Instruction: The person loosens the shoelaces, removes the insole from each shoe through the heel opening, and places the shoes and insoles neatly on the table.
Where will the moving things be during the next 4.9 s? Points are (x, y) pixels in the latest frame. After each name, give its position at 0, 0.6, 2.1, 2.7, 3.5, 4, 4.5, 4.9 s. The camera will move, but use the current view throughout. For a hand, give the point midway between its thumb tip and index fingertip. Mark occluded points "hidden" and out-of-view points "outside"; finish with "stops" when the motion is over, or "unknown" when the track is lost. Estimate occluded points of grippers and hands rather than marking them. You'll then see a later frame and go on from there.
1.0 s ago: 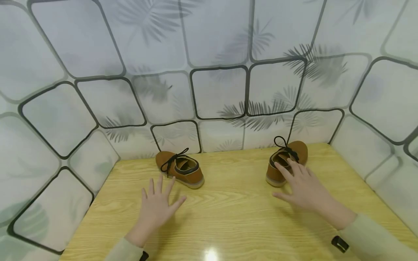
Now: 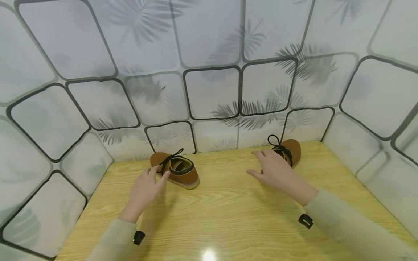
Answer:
left hand: (164, 169) (156, 164) (147, 164) (150, 161) (151, 158) (155, 164) stops
right hand: (249, 161) (230, 161) (203, 171) (195, 173) (194, 172) (194, 172) (195, 172) (202, 167)

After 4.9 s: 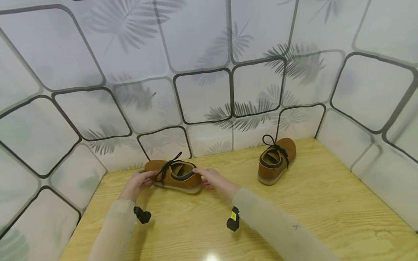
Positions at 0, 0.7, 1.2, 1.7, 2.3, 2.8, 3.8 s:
brown leather shoe with black laces: (174, 176) (182, 174) (190, 175) (197, 177) (205, 185) (211, 193) (218, 199)
left hand: (150, 170) (155, 172) (161, 176) (166, 181) (173, 192) (179, 202) (184, 209)
right hand: (197, 172) (208, 167) (217, 166) (228, 166) (237, 170) (245, 178) (250, 186)

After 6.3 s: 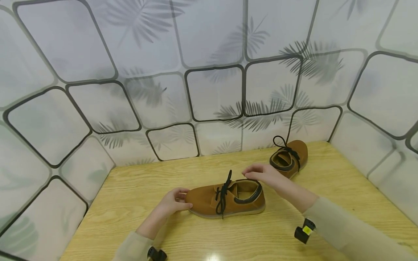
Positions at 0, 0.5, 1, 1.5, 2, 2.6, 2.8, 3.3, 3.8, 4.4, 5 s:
right hand: (243, 174) (235, 174) (230, 178) (227, 181) (228, 184) (228, 185) (228, 183) (230, 176) (228, 181) (231, 174) (229, 183)

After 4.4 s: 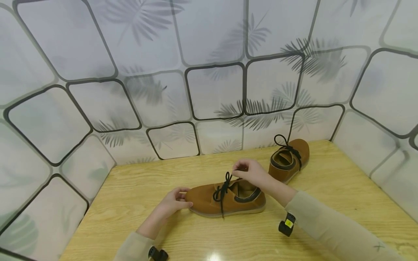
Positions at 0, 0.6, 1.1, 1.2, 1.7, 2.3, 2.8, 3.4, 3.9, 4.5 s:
right hand: (232, 173) (230, 182) (231, 178) (232, 175) (231, 175) (229, 182) (230, 181) (233, 173) (229, 180) (230, 182)

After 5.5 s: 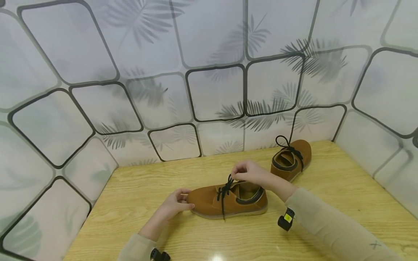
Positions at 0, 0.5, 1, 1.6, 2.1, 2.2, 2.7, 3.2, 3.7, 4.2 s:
right hand: (232, 178) (231, 184) (235, 176) (233, 177) (231, 183) (232, 183) (238, 172) (232, 171) (233, 165) (232, 174)

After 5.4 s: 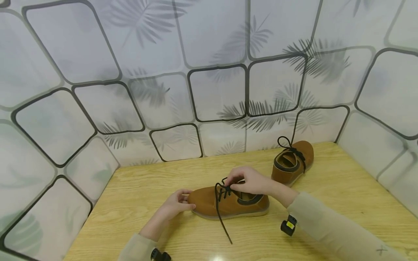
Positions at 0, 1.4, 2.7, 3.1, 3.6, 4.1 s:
right hand: (227, 186) (228, 184) (227, 182) (228, 184) (229, 177) (229, 179)

